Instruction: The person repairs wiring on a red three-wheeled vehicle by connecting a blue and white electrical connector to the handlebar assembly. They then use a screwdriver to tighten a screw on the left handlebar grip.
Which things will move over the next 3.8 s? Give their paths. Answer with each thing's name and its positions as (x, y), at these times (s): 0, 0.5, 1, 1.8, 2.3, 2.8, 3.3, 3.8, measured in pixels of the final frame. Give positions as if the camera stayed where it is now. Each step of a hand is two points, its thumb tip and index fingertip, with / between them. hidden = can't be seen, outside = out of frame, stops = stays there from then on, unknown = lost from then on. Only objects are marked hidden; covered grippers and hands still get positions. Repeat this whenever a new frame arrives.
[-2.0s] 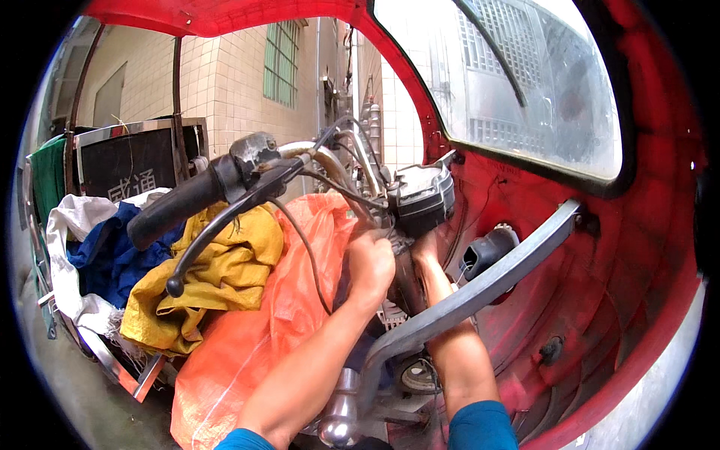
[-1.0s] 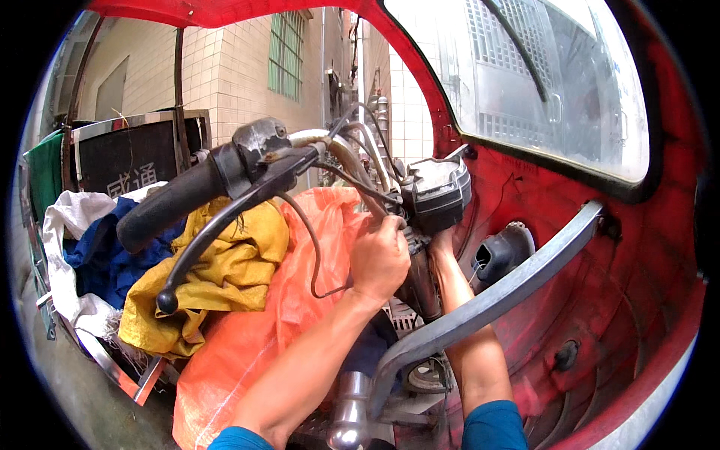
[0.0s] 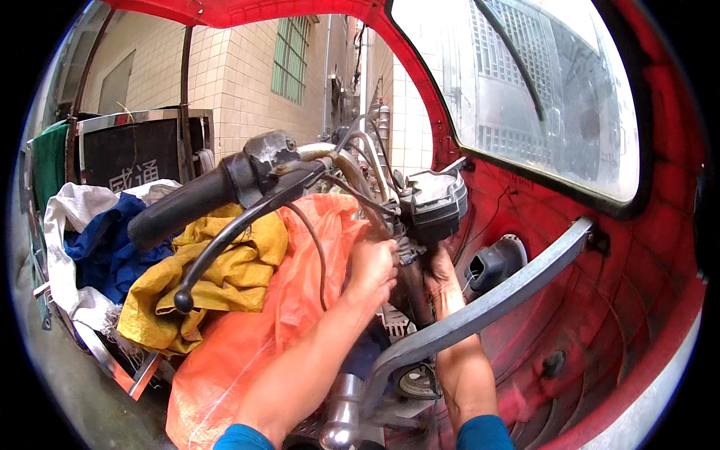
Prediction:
black throttle cable: (321, 253) (322, 251) (335, 252) (304, 253) (304, 254) (302, 256) (306, 277) (329, 272)
left hand: (395, 242)/(398, 247) (403, 235)/(407, 241) (415, 246)/(421, 255) (397, 228)/(395, 224) (396, 242)/(396, 230) (386, 239)/(386, 227) (319, 432)/(323, 416) (251, 429)/(244, 419)
right hand: (432, 226)/(403, 223) (421, 225)/(410, 219) (435, 227)/(425, 223) (413, 233)/(408, 226) (417, 237)/(410, 230) (421, 235)/(415, 225) (422, 234)/(416, 229) (436, 235)/(430, 230)

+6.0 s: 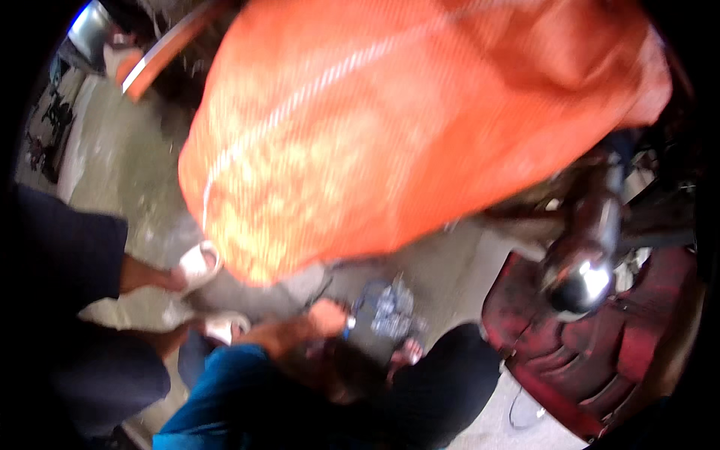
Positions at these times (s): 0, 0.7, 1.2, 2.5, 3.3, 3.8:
left hand: (336, 326)/(336, 321) (374, 298)/(374, 288) (368, 390)/(367, 366) unknown

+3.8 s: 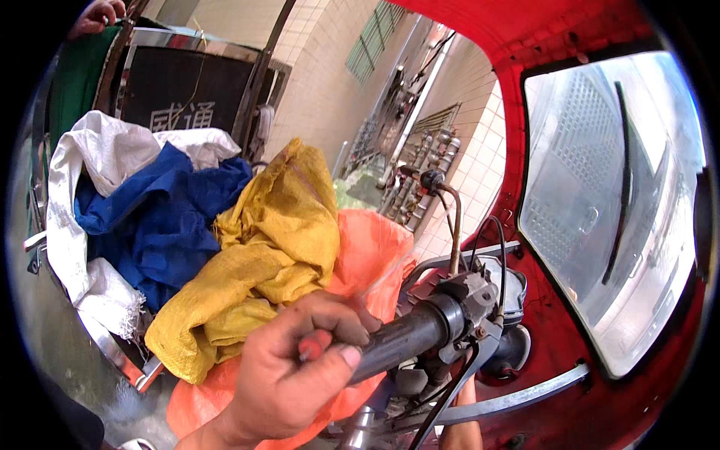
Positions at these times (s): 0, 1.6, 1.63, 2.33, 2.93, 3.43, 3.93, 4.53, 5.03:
red T-handle screwdriver: (318, 341) (247, 353) (248, 358) (311, 333) (337, 319) (351, 303) (397, 314) (466, 273) hidden
handlebar with black grip and brake lever: (467, 309) (461, 351) (460, 353) (454, 334) (451, 325) (452, 298) (462, 299) (452, 271) (453, 285)
left hand: (351, 357)/(356, 341) (258, 391)/(250, 378) (259, 397)/(251, 384) (329, 406)/(322, 352) (357, 389)/(353, 341) (361, 355)/(350, 328) (386, 348)/(390, 310) (435, 325)/(431, 291) (420, 328)/(457, 296)
right hand: (467, 333)/(469, 328) (470, 360)/(412, 367) (468, 364)/(412, 370) (448, 366)/(431, 362) (469, 366)/(429, 348) (458, 363)/(444, 358) (438, 375)/(441, 333) (501, 327)/(462, 290) (414, 394)/(395, 361)

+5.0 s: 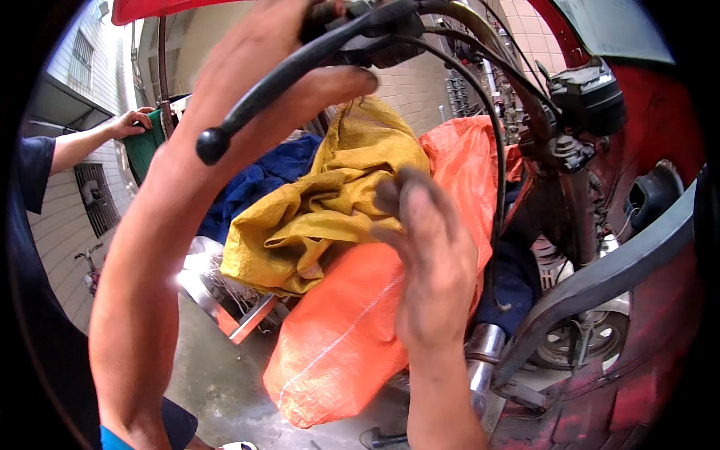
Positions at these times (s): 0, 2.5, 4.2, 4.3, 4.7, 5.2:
red T-handle screwdriver: hidden hidden (372, 397) (409, 350) (413, 179) (407, 168)
handlebar with black grip and brake lever: (354, 22) hidden (356, 18) (356, 18) (356, 18) (369, 24)
left hand: (349, 73)/(325, 16) outside (349, 429)/(350, 428) (288, 392)/(260, 368) (262, 130)/(238, 42) (321, 86)/(303, 33)

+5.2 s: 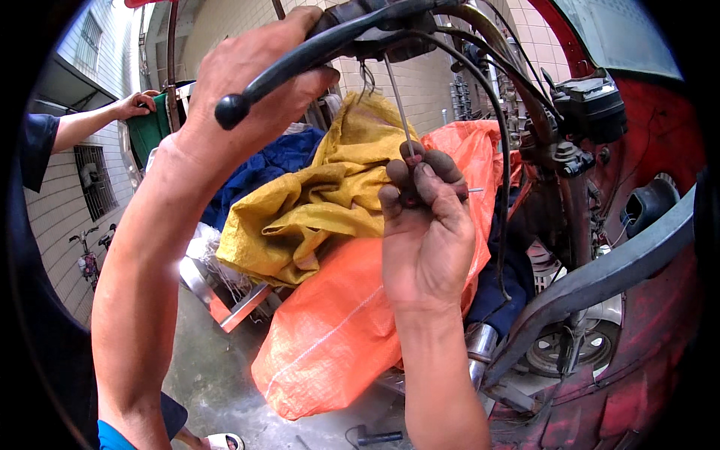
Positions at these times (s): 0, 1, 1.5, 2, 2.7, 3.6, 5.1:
red T-handle screwdriver: (414, 160) (428, 135) (423, 142) (424, 150) (425, 150) (382, 447) (325, 415)
left hand: (334, 73)/(322, 21) (327, 63)/(313, 38) (322, 75)/(319, 28) (326, 66)/(316, 34) (335, 69)/(334, 25) (271, 312)/(264, 284) (310, 410)/(327, 392)
right hand: (432, 174)/(432, 153) (461, 149)/(434, 124) (436, 148)/(420, 132) (448, 144)/(409, 133) (452, 141)/(412, 128) (390, 439)/(391, 418) (344, 438)/(337, 422)

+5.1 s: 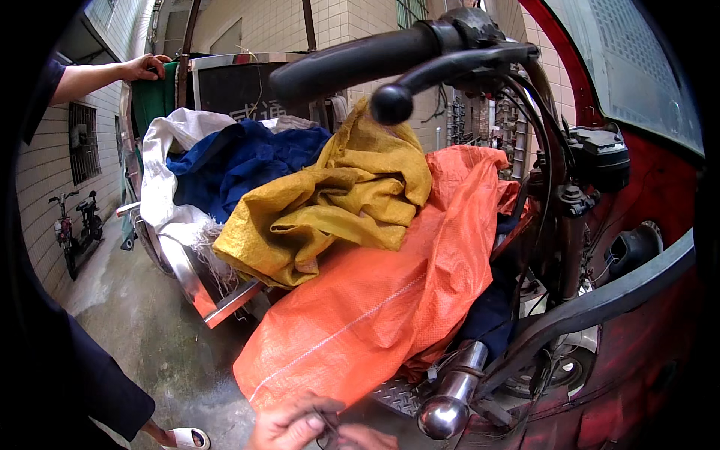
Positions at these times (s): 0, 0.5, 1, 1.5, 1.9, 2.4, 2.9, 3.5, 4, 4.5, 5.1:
red T-handle screwdriver: (330, 425) (465, 235) (475, 189) (469, 184) (467, 184) (471, 183) (477, 183) (492, 191) (494, 186) (470, 182) (478, 195)
left hand: (321, 422)/(333, 402) (468, 177)/(464, 186) (338, 116)/(355, 36) (368, 81)/(386, 33) (366, 82)/(385, 33) (364, 83)/(382, 31) (367, 85)/(381, 32) (364, 87)/(382, 32) (375, 87)/(392, 34) (372, 78)/(391, 26) (493, 246)/(460, 181)
right hand: (346, 448)/(338, 432) (488, 268)/(455, 234) (495, 213)/(474, 184) (490, 201)/(470, 179) (484, 199)/(455, 179) (491, 201)/(466, 177) (491, 201)/(468, 178) (507, 205)/(485, 190) (520, 200)/(492, 178) (488, 200)/(469, 175) (457, 217)/(487, 179)

